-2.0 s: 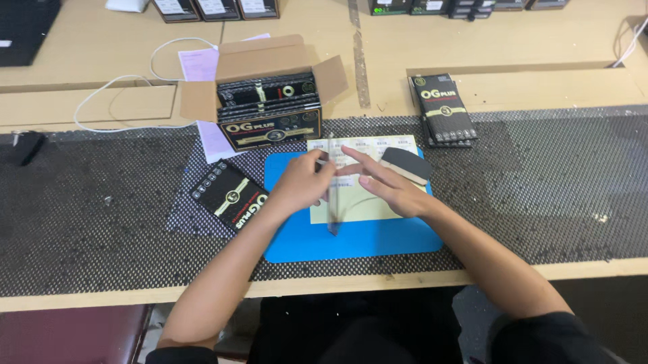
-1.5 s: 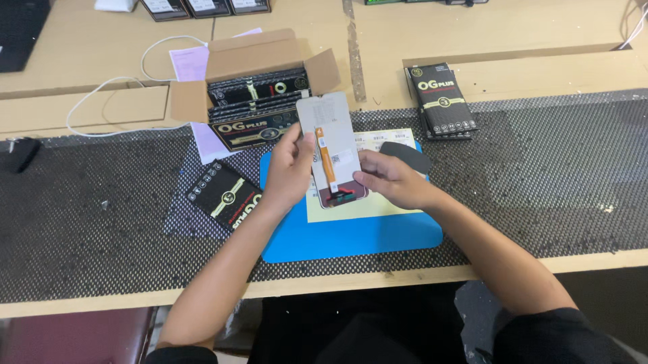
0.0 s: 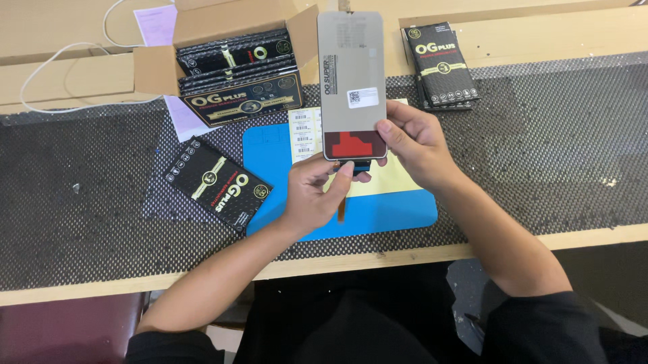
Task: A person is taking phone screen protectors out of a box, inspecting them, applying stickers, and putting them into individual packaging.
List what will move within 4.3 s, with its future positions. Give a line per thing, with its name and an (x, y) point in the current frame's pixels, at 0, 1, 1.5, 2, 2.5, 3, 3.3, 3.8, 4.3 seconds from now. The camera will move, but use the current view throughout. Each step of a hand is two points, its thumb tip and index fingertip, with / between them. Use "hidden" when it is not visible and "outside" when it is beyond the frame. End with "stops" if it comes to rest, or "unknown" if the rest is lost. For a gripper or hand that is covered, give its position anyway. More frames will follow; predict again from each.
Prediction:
phone screen with silver back and orange flex cable: (352, 86) (356, 85) (375, 77) (378, 68) (429, 32) (400, 50) (389, 62) (359, 78) (291, 78)
left hand: (355, 166)/(370, 157) (333, 165)/(360, 160) (342, 165)/(349, 164) (349, 161)/(361, 153) (375, 185)/(366, 152) (388, 232)/(390, 212) (394, 235)/(393, 219) (301, 134)/(300, 108) (291, 106)/(295, 87)
right hand: (380, 124)/(364, 107) (380, 130)/(364, 109) (385, 125)/(379, 96) (390, 115)/(385, 94) (442, 68)/(427, 60) (422, 81)/(408, 67) (410, 86)/(400, 73) (380, 121)/(371, 104) (344, 148)/(335, 135)

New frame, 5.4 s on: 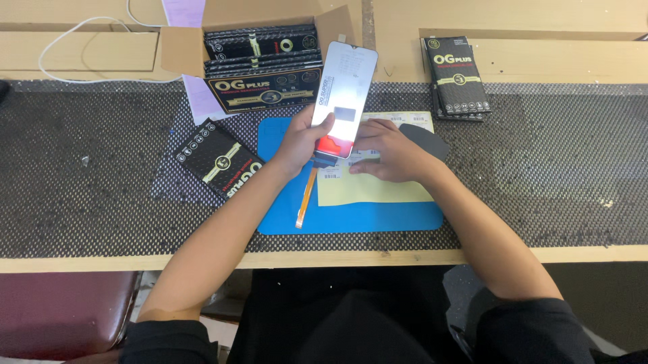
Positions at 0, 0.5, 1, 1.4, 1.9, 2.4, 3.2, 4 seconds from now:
phone screen with silver back and orange flex cable: (342, 99) (343, 100) (348, 102) (378, 123) (382, 124) (382, 124) (383, 124) (386, 130)
small white barcode sticker: hidden hidden (392, 136) (382, 117) (383, 129) (385, 131) (386, 129) (391, 132)
left hand: (337, 110)/(342, 102) (335, 111)/(339, 102) (342, 122)/(348, 109) (365, 149)/(371, 136) (369, 150)/(374, 143) (369, 149)/(376, 144) (376, 154)/(380, 132) (376, 159)/(379, 142)
right hand: (343, 173)/(343, 155) (346, 171)/(346, 150) (388, 138)/(386, 129) (381, 132)/(384, 111) (383, 131)/(392, 114) (387, 131)/(394, 108) (374, 127)/(397, 91) (375, 127)/(401, 90)

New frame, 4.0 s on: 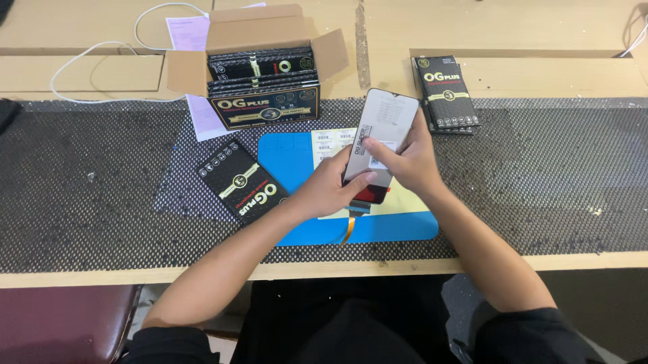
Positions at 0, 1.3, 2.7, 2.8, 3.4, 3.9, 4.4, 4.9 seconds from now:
phone screen with silver back and orange flex cable: (380, 145) (403, 114) (419, 95) (403, 101) hidden hidden hidden hidden
black OG Plus packaging sleeve: (243, 185) (243, 185) (349, 148) (348, 148) (339, 152) (254, 63) (264, 62) hidden
black OG Plus packaging sleeve: (447, 92) (447, 92) (447, 92) (447, 92) (447, 92) (447, 92) (447, 92) (457, 84)
small white barcode sticker: (385, 146) (409, 112) hidden hidden hidden hidden hidden hidden
left hand: (371, 172)/(373, 155) (328, 157)/(330, 132) (361, 171)/(350, 104) (362, 170)/(348, 104) (337, 147)/(341, 125) (254, 58)/(268, 42) (295, 78)/(295, 61) (333, 165)/(330, 160)
right hand: (370, 142)/(392, 107) (419, 107)/(443, 68) (430, 100)/(462, 64) (410, 109)/(434, 73) (373, 142)/(374, 115) (396, 122)/(392, 102) (378, 138)/(373, 124) (427, 113)/(460, 85)

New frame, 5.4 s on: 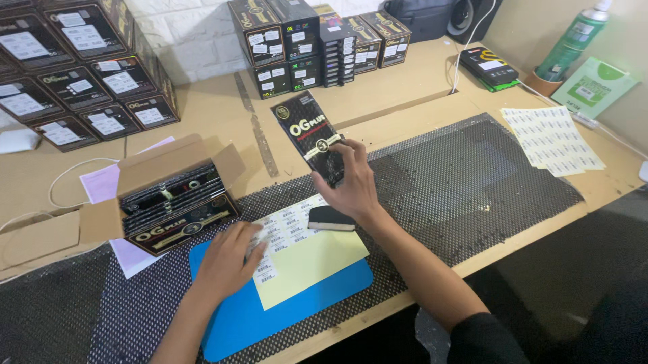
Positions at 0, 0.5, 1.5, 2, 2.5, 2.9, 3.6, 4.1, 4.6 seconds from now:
black OG Plus packaging sleeve: (315, 139) (221, 239) (229, 238) (174, 285) stops
black phone screen: hidden hidden (319, 172) (295, 225) (290, 217) (226, 193) (234, 193) (238, 193) (240, 194)
clear OG Plus protective film: hidden hidden (319, 172) (295, 225) (290, 217) (260, 239) (294, 214) stops
left hand: (264, 245)/(263, 229) (269, 265)/(225, 210) (255, 258)/(250, 215) (297, 262)/(293, 242) (297, 264)/(287, 236) (256, 240)/(229, 217) (262, 245)/(224, 204) (268, 247)/(236, 207) (264, 245)/(236, 210)
right hand: (315, 174)/(331, 149) (276, 270)/(257, 233) (352, 148)/(343, 157) (309, 179)/(312, 178) (301, 184)/(299, 185) (298, 249)/(303, 243) (338, 181)/(331, 180) (328, 182)/(328, 179) (326, 182)/(326, 181)

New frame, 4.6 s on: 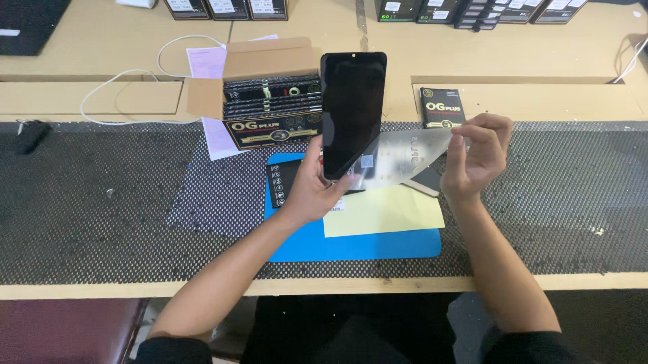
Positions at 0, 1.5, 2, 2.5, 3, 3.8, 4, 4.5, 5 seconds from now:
black phone screen: (352, 115) (338, 110) (330, 105) (372, 159) (368, 185) (365, 183) (358, 184) (354, 176) (356, 176)
clear OG Plus protective film: (398, 157) (376, 154) (329, 209) (390, 145) (379, 160) (373, 165) (366, 165) (364, 155) (362, 156)
left hand: (357, 177)/(341, 131) (350, 168)/(326, 121) (345, 169)/(320, 128) (349, 175)/(355, 149) (335, 166)/(355, 161) (318, 153)/(336, 153) (313, 152)/(331, 154) (310, 153)/(324, 155) (318, 153)/(331, 165)
right hand: (457, 134)/(454, 133) (428, 143)/(429, 143) (335, 262)/(335, 264) (447, 123)/(445, 124) (432, 138)/(428, 143) (437, 158)/(431, 161) (428, 163)/(424, 164) (419, 146)/(415, 149) (415, 149)/(413, 153)

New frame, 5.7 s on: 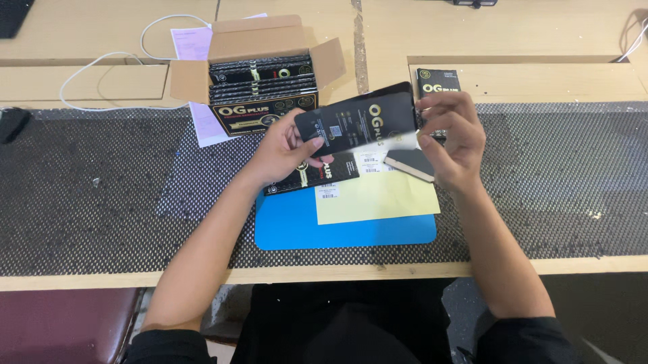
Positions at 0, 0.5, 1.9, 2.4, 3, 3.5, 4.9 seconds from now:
black OG Plus packaging sleeve: (311, 172) (311, 172) (311, 172) (311, 172) (287, 170) (269, 188) (269, 188)
black phone screen: (356, 119) (347, 95) (362, 111) (375, 113) (369, 157) (358, 189) (358, 189)
clear OG Plus protective film: (362, 125) (365, 133) (365, 110) (376, 113) (369, 157) (357, 187) (360, 188)
black squeegee with pale felt edge: (410, 165) (410, 165) (410, 165) (410, 165) (410, 165) (401, 155) (368, 237)
left hand: (323, 142)/(324, 129) (325, 146)/(319, 118) (339, 154)/(337, 130) (345, 167)/(346, 132) (304, 196)/(313, 160) (314, 171)/(317, 154) (373, 153)/(360, 151)
right hand: (420, 135)/(420, 136) (430, 115)/(422, 118) (460, 90)/(452, 90) (417, 116)/(401, 104) (397, 137)/(386, 126) (398, 156)/(404, 141) (378, 259)/(362, 248)

